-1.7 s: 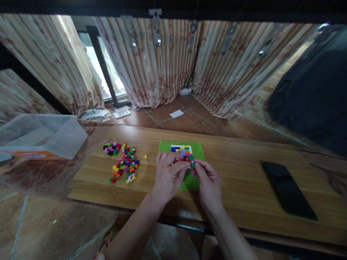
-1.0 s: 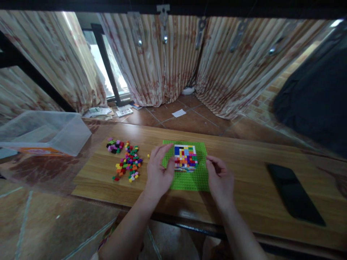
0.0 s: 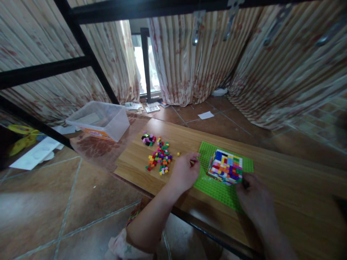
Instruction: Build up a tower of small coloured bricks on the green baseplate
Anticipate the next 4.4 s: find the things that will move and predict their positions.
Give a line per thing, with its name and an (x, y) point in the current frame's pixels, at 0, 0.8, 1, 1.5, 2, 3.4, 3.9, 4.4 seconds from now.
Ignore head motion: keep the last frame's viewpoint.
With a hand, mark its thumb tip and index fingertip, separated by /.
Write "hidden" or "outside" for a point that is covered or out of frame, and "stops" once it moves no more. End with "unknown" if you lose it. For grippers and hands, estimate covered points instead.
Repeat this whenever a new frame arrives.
left hand: (195, 163)/(200, 157) (218, 171)/(225, 172) (228, 174)/(234, 175) (231, 174)/(235, 174) (231, 175)/(234, 179) (197, 152)/(202, 147) (217, 169)/(229, 164) (216, 168)/(228, 164)
right hand: (238, 180)/(235, 177) (237, 179)/(230, 174) (237, 178)/(230, 174) (237, 177)/(230, 173) (237, 178)/(230, 173) (263, 173)/(256, 170) unknown

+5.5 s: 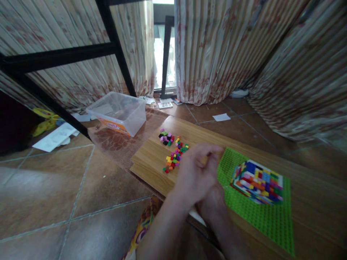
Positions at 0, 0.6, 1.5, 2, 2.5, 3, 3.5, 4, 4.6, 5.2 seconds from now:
small red brick: hidden hidden hidden (221, 162) (240, 173) hidden hidden hidden hidden hidden
small yellow brick: hidden hidden hidden (222, 166) (241, 174) (237, 174) (234, 173) (233, 174) (233, 177) hidden
small orange brick: hidden hidden hidden (224, 171) (249, 175) (244, 173) (238, 173) (237, 174) (238, 176) (202, 177)
left hand: (212, 158)/(222, 155) (166, 163)/(172, 158) (176, 157)/(178, 155) (227, 168)/(222, 163) (250, 182)/(246, 177) (242, 176)/(240, 176) (242, 172)/(233, 177) (242, 172)/(234, 179) (244, 172)/(234, 178) (200, 165)/(201, 168)

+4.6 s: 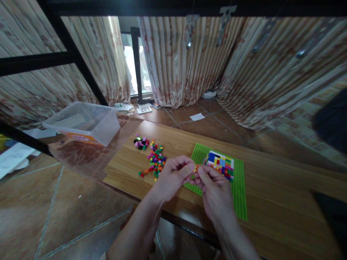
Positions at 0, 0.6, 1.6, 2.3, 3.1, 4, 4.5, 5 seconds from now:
small yellow brick: (195, 169) hidden (168, 168) (166, 167) hidden (222, 170) (210, 166) (207, 167)
small orange brick: (197, 168) (175, 174) hidden hidden (172, 171) stops
left hand: (198, 163)/(195, 170) (172, 164)/(173, 166) (162, 167)/(170, 162) (164, 155)/(168, 157) (172, 157)/(174, 157) (212, 166)/(209, 177) (213, 169)/(214, 170) (202, 165)/(205, 167)
right hand: (197, 167)/(195, 169) (178, 175)/(173, 176) (183, 173)/(178, 172) (168, 170)/(167, 165) (178, 169)/(173, 167) (224, 173)/(223, 163) (215, 172)/(211, 165) (212, 169)/(208, 166)

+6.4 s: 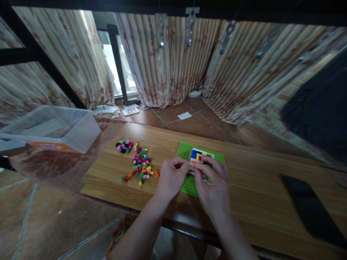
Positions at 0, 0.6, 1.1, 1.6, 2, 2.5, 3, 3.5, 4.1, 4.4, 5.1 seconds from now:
small red brick: hidden (177, 160) (191, 165) (219, 161) (206, 166) (197, 166) (198, 168) stops
small pale pink brick: hidden hidden hidden hidden hidden hidden hidden hidden (149, 170) (149, 170) (166, 173)
left hand: (190, 163)/(192, 168) (166, 146)/(184, 149) (181, 157)/(198, 153) (184, 160)/(184, 159) (188, 165)/(188, 163) (193, 168)/(192, 165) (195, 168)/(192, 163) (188, 163)/(188, 160) (119, 142)/(125, 141) (116, 144)/(121, 142) (148, 147)/(149, 147)
right hand: (197, 168)/(193, 164) (187, 171)/(184, 165) (192, 169)/(190, 163) (216, 162)/(219, 155) (210, 168)/(204, 164) (200, 170)/(196, 169) (201, 170)/(199, 171) (207, 169)/(205, 167) (167, 181)/(163, 179) (154, 180)/(151, 176) (167, 175)/(161, 172)

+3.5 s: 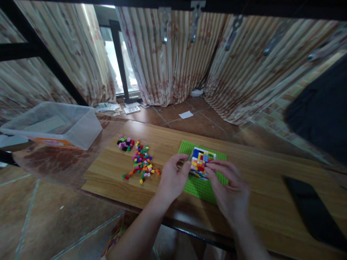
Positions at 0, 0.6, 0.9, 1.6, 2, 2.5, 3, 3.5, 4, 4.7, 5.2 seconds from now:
small pale pink brick: hidden (150, 168) (150, 168) (167, 171) (206, 164) (197, 167) (198, 167) (198, 168) (198, 169) hidden hidden
left hand: (190, 162)/(190, 159) (121, 139)/(127, 138) (118, 141)/(123, 139) (150, 145)/(151, 145) (184, 161)/(186, 162) (193, 170)/(201, 169) (194, 172)/(203, 169) (195, 172)/(203, 170) (194, 172)/(203, 170) (175, 160)/(181, 156) (194, 181)/(201, 173)
right hand: (209, 169)/(207, 166) (169, 180)/(164, 178) (156, 178)/(152, 174) (169, 174)/(163, 170) (208, 166)/(202, 161) (200, 168)/(195, 160) (202, 166)/(201, 158) (202, 165)/(199, 159) (201, 165)/(197, 160) (186, 170)/(184, 168) (155, 176)/(157, 169)

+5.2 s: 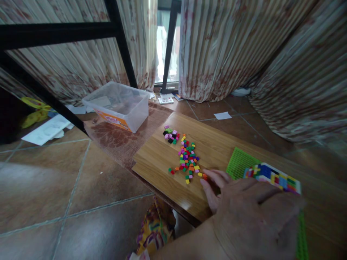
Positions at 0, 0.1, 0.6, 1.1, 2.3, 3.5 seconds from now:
small yellow brick: (200, 175) (200, 175) (196, 168) hidden (264, 186) hidden
left hand: (295, 215)/(304, 207) (298, 220)/(308, 212) (285, 207)/(299, 202) (248, 170)/(256, 166) (259, 191)/(269, 189) (251, 200)/(264, 176)
right hand: (202, 178)/(203, 170) (202, 177)/(202, 170) (197, 170)/(193, 165) (219, 171)/(209, 168) (270, 190)/(265, 186) (315, 194)/(297, 178)

